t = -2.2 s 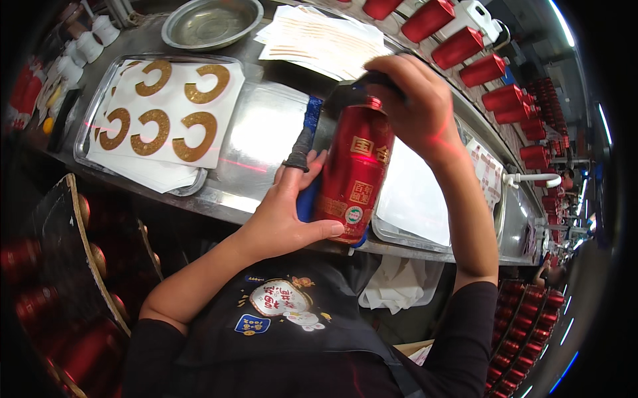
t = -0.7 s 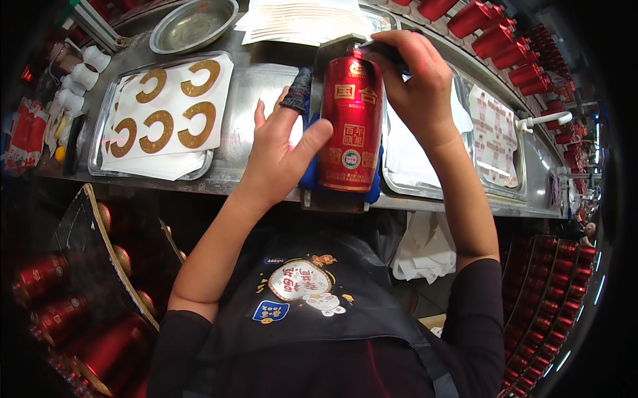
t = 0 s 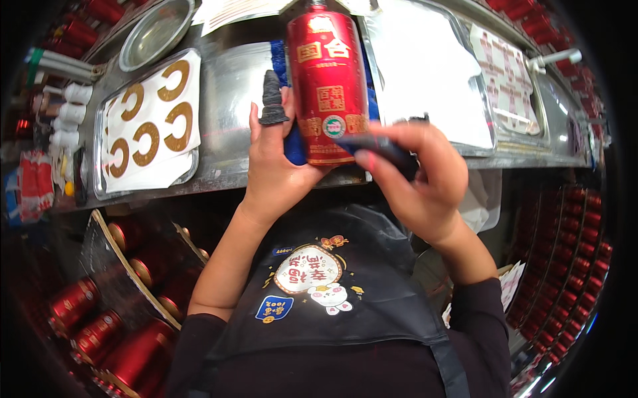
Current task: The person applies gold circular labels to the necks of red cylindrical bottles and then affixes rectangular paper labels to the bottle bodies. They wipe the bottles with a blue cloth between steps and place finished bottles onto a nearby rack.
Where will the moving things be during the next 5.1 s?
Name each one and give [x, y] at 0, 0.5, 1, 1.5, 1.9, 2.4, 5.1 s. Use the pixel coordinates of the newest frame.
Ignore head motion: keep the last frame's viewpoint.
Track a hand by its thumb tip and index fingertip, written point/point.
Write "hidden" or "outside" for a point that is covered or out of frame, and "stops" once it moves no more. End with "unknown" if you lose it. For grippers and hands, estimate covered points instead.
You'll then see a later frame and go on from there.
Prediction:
dark blue scraper: [381, 154] [362, 138] [388, 131] [388, 135] [387, 135] [389, 153] [395, 119]
left hand: [342, 160]/[294, 90] [336, 161]/[287, 95] [333, 159]/[294, 93] [336, 154]/[305, 88] [347, 157]/[296, 85] [341, 162]/[285, 89] [358, 159]/[336, 93]
right hand: [365, 155]/[377, 130] [362, 133]/[376, 125] [383, 116]/[392, 117] [375, 126]/[387, 119] [362, 135]/[371, 124] [368, 162]/[385, 146] [387, 108]/[397, 108]

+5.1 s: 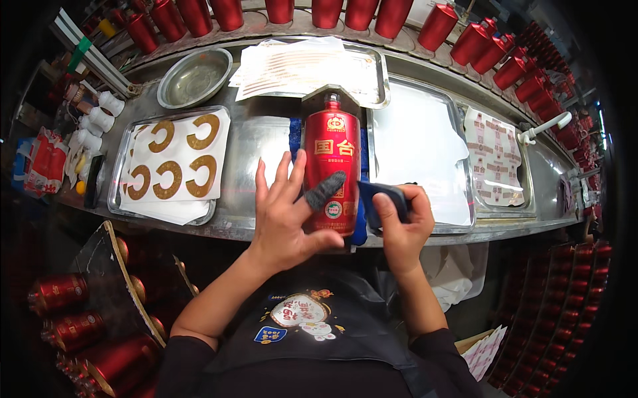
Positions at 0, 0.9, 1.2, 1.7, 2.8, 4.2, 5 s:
red bottle with gold labels: [332, 167] [333, 179] [348, 164] [345, 174] [84, 305] hidden hidden
dark blue scraper: [381, 203] [390, 167] [411, 194] [382, 226] [459, 183] [466, 232] [419, 221]
plain red bottle: hidden hidden hidden hidden hidden outside [213, 80]
left hand: [346, 233]/[336, 178] [308, 125]/[307, 135] [352, 97]/[339, 103] [323, 104]/[306, 93] [51, 309]/[46, 313] outside [152, 54]/[181, 51]
right hand: [375, 194]/[384, 194] [394, 156]/[397, 157] [425, 168]/[419, 167] [347, 240]/[364, 185] [431, 162]/[428, 113] [454, 227]/[461, 205] [398, 221]/[399, 185]

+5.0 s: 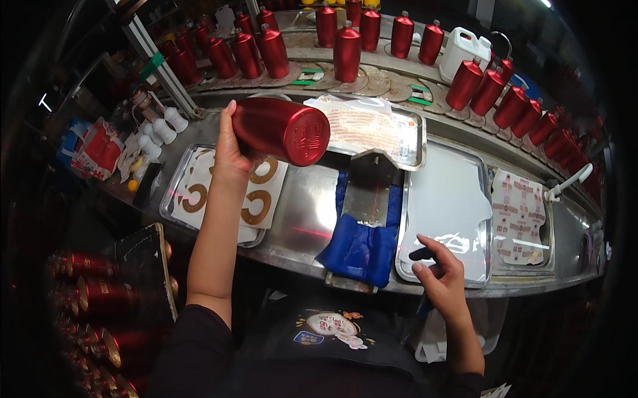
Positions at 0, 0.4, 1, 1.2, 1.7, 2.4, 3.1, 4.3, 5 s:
dark blue scraper: [434, 271] [446, 284] [462, 254] [466, 245] [475, 224] [495, 314] [495, 368] [354, 230] [384, 252]
plain red bottle: [279, 130] [275, 176] [300, 202] [294, 201] [289, 198] [288, 199] [278, 198] [310, 197] [312, 202]
white backing sheet: [448, 211] [448, 211] [448, 213] [448, 211] [449, 208] [456, 184] [519, 328] hidden hidden
left hand: [229, 97]/[253, 99] [258, 149]/[253, 131] [282, 231]/[285, 158] [296, 225]/[270, 169] [292, 216]/[267, 171] [289, 210]/[265, 169] [276, 206]/[251, 168] [328, 227]/[298, 167] [219, 178]/[196, 170]
right hand: [416, 268]/[421, 238] [430, 278]/[438, 257] [403, 261]/[408, 246] [402, 260]/[409, 253] [480, 191]/[483, 192] [464, 207]/[461, 200] [513, 350]/[517, 346] [331, 229]/[344, 186] [373, 220]/[384, 192]

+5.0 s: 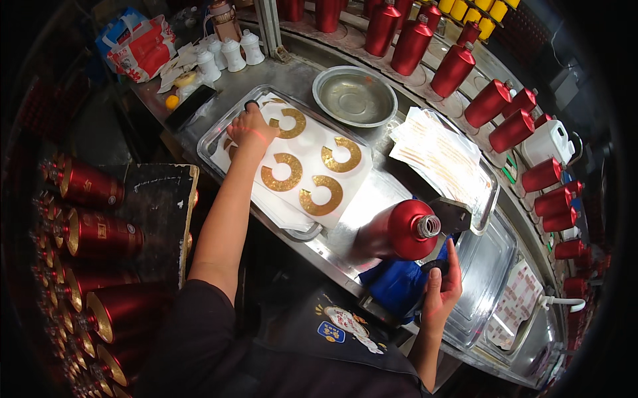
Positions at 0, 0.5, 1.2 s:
dark blue scraper: [425, 298] [420, 300] [331, 288]
gold ring label: [288, 122] [266, 111] [326, 219]
left hand: [275, 132]/[252, 112] [250, 113]/[238, 101] [317, 209]/[311, 163]
right hand: [432, 268]/[448, 242] [430, 272]/[445, 248] [336, 241]/[323, 229]

